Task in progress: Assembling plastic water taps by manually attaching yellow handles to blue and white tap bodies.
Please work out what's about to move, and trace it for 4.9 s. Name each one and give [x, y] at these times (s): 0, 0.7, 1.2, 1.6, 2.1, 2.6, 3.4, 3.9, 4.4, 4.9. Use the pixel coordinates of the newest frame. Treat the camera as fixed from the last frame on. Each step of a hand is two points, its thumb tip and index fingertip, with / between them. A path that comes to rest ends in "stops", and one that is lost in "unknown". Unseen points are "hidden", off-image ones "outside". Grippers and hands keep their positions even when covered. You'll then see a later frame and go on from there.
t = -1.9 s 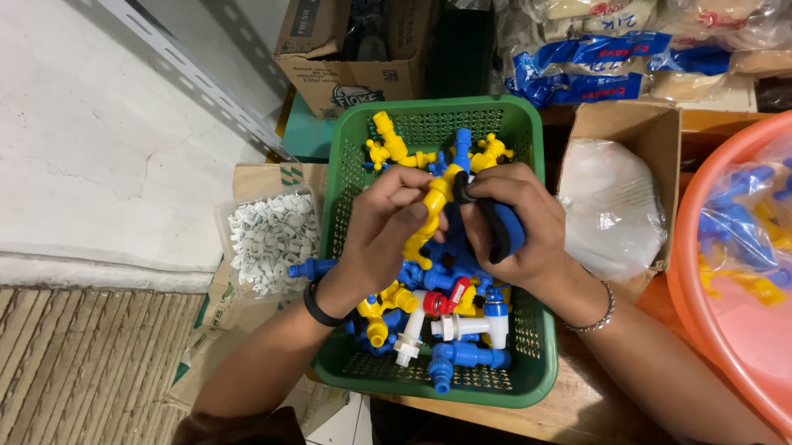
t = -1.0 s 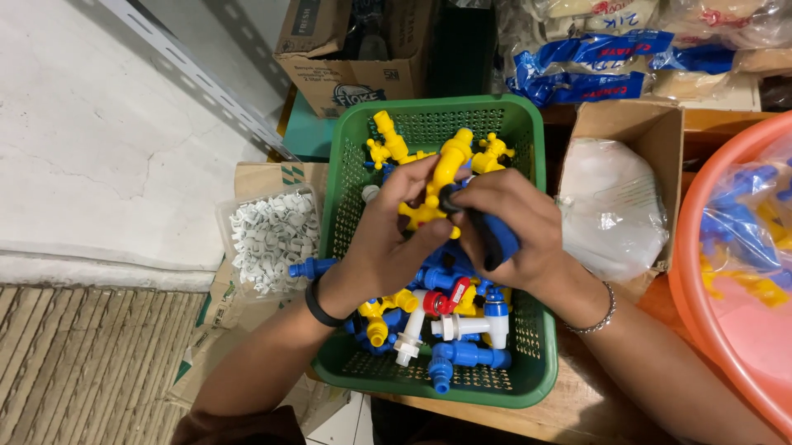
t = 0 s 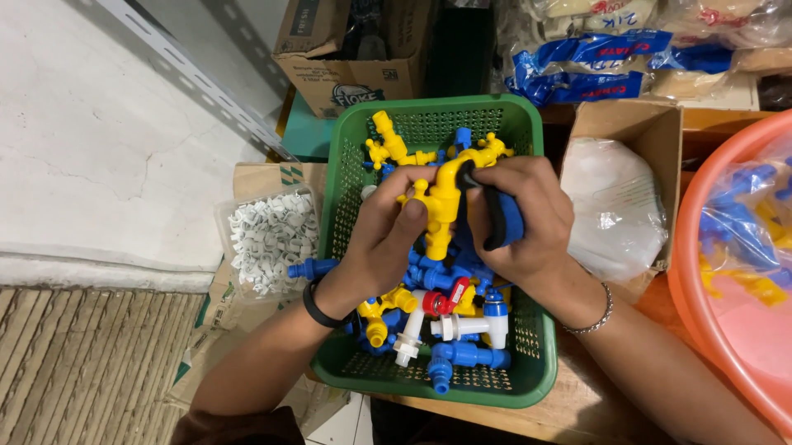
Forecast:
blue cloth with black edging: [494, 219] [483, 230] [485, 218] [488, 220] [484, 236] [472, 249] [487, 235] [486, 239] [481, 243] [487, 227]
left hand: [413, 202]/[446, 181] [416, 203]/[446, 176] [448, 216]/[462, 175] [426, 206]/[445, 164] [400, 197]/[435, 168] [399, 190]/[433, 160] [422, 209]/[452, 163] [416, 203]/[434, 168] [406, 196]/[419, 207] [433, 204]/[429, 219]
right hand: [480, 183]/[476, 174] [454, 201]/[449, 192] [463, 187]/[456, 178] [465, 185]/[459, 177] [449, 211]/[446, 202] [443, 228]/[436, 221] [459, 202]/[449, 193] [456, 210]/[452, 204] [444, 217]/[442, 208] [466, 197]/[458, 189]

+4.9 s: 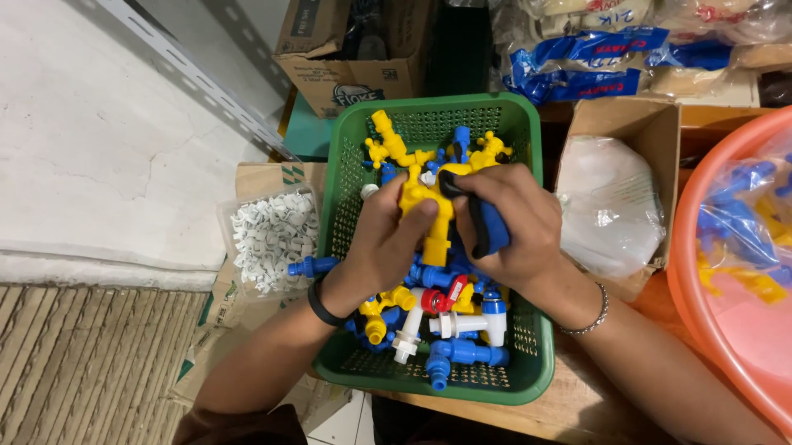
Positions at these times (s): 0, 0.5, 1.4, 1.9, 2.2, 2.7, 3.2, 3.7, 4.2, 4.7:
yellow plastic tap with cross handle: [438, 204] [439, 196] [425, 180] [433, 192] [429, 183] [442, 201] [432, 191] [432, 192] [438, 196] [428, 199]
blue cloth with black edging: [483, 224] [487, 219] [477, 240] [491, 220] [478, 234] [492, 219] [482, 234] [483, 224] [496, 207] [489, 213]
left hand: [430, 201]/[427, 217] [421, 197]/[427, 210] [394, 183]/[418, 179] [418, 197]/[431, 200] [409, 194]/[423, 193] [434, 210]/[432, 203] [437, 215]/[423, 179] [436, 217]/[433, 163] [436, 222]/[438, 165] [425, 214]/[433, 172]
right hand: [462, 194]/[454, 186] [470, 186]/[462, 179] [440, 221]/[433, 215] [462, 190]/[464, 182] [444, 210]/[441, 199] [473, 183]/[464, 174] [454, 201]/[445, 197] [456, 193]/[452, 186] [482, 171]/[476, 162] [464, 184]/[461, 167]

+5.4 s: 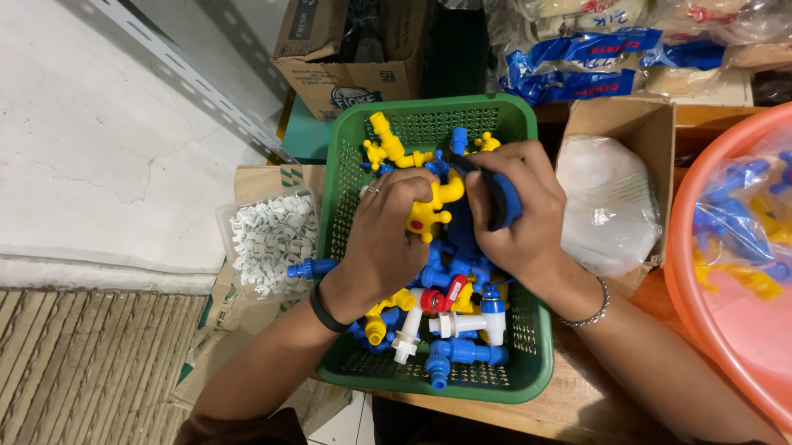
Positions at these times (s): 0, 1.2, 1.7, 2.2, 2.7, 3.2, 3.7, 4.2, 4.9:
yellow plastic tap with cross handle: [433, 204] [420, 191] [417, 193] [418, 198] [414, 191] [412, 192] [413, 192] [422, 182] [428, 200]
blue cloth with black edging: [491, 201] [492, 207] [491, 206] [484, 223] [483, 220] [488, 216] [486, 220] [494, 195] [481, 223]
left hand: [414, 209]/[429, 200] [417, 184]/[426, 169] [437, 191]/[434, 164] [438, 197]/[437, 170] [431, 189]/[425, 164] [432, 192]/[419, 160] [432, 194]/[416, 158] [442, 201]/[441, 214] [417, 218]/[434, 183]
right hand: [479, 167]/[471, 157] [474, 179]/[477, 164] [507, 177]/[509, 160] [462, 194]/[457, 179] [470, 190]/[460, 169] [466, 189]/[469, 178] [458, 189]/[456, 179] [514, 153]/[513, 145] [455, 190]/[454, 177]

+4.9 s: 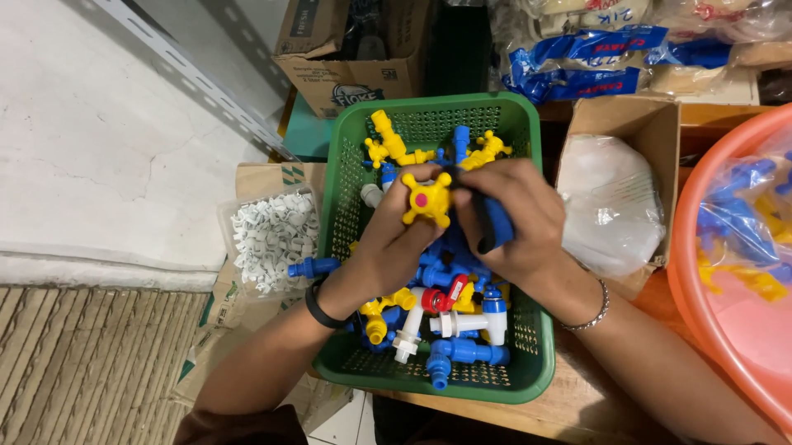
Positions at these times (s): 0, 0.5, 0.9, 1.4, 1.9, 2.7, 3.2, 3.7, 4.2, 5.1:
yellow plastic tap with cross handle: [431, 198] [432, 188] [433, 180] [429, 183] [433, 188] [430, 187] [432, 196] [434, 191] [426, 181] [435, 196]
blue cloth with black edging: [485, 221] [487, 218] [496, 215] [471, 245] [476, 248] [473, 240] [485, 227] [486, 224] [484, 234] [499, 210]
left hand: [420, 216]/[437, 181] [432, 207]/[442, 168] [429, 201]/[435, 144] [436, 205]/[441, 165] [426, 207]/[450, 170] [422, 203]/[446, 161] [419, 204]/[453, 172] [420, 212]/[451, 165] [414, 214]/[429, 142] [443, 217]/[450, 157]
right hand: [459, 188]/[458, 175] [474, 186]/[470, 177] [500, 182]/[493, 169] [439, 211]/[433, 205] [449, 212]/[438, 207] [451, 212]/[444, 205] [460, 194]/[453, 182] [460, 191]/[452, 181] [453, 203]/[446, 197] [473, 180]/[486, 171]

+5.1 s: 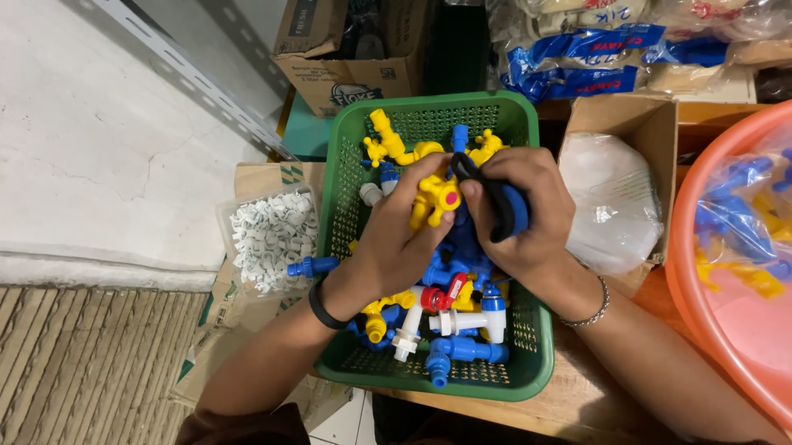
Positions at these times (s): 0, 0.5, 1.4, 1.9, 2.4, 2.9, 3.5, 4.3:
yellow plastic tap with cross handle: [434, 194] [412, 176] [426, 187] [425, 184] [430, 190] [429, 187] [435, 200] [420, 176]
blue cloth with black edging: [497, 208] [477, 198] [474, 214] [467, 232] [482, 206] [476, 216] [476, 212] [464, 246]
left hand: [442, 215]/[448, 155] [419, 182]/[419, 139] [422, 211]/[450, 166] [422, 207]/[446, 168] [426, 211]/[449, 172] [425, 208]/[447, 167] [449, 231]/[455, 184] [427, 223]/[422, 145]
right hand: [472, 177]/[485, 168] [460, 190]/[469, 151] [448, 195]/[458, 179] [442, 212]/[442, 195] [462, 182]/[461, 162] [449, 195]/[454, 177] [441, 214]/[450, 177] [440, 225]/[434, 215]

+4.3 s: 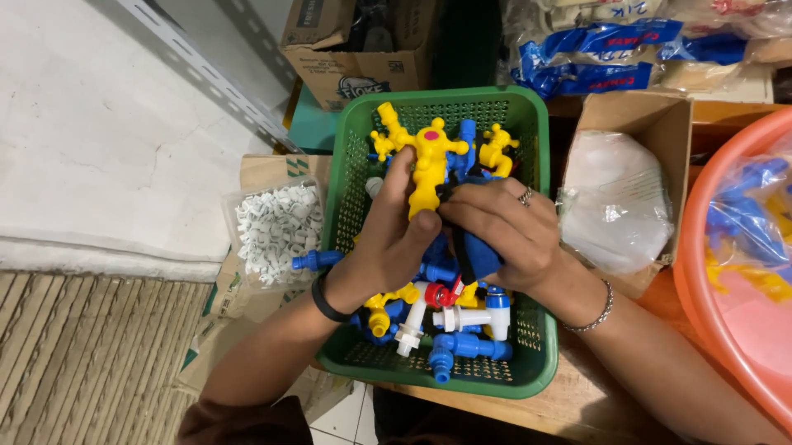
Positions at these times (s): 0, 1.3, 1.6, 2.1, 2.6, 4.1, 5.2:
yellow plastic tap with cross handle: [428, 171] [460, 152] [445, 163] [447, 180] [444, 178] [448, 182] [439, 187]
blue cloth with black edging: [471, 242] [489, 219] [479, 229] [496, 207] [494, 209] [492, 214] [492, 207]
left hand: [434, 218]/[431, 139] [435, 190]/[456, 149] [429, 194]/[448, 207] [446, 198]/[457, 212] [443, 198]/[455, 214] [438, 201]/[454, 149] [427, 202]/[460, 161]
right hand: [447, 220]/[441, 210] [456, 194]/[466, 173] [446, 202]/[450, 191] [475, 176]/[475, 161] [469, 178]/[473, 162] [470, 187]/[472, 167] [476, 180]/[475, 163]

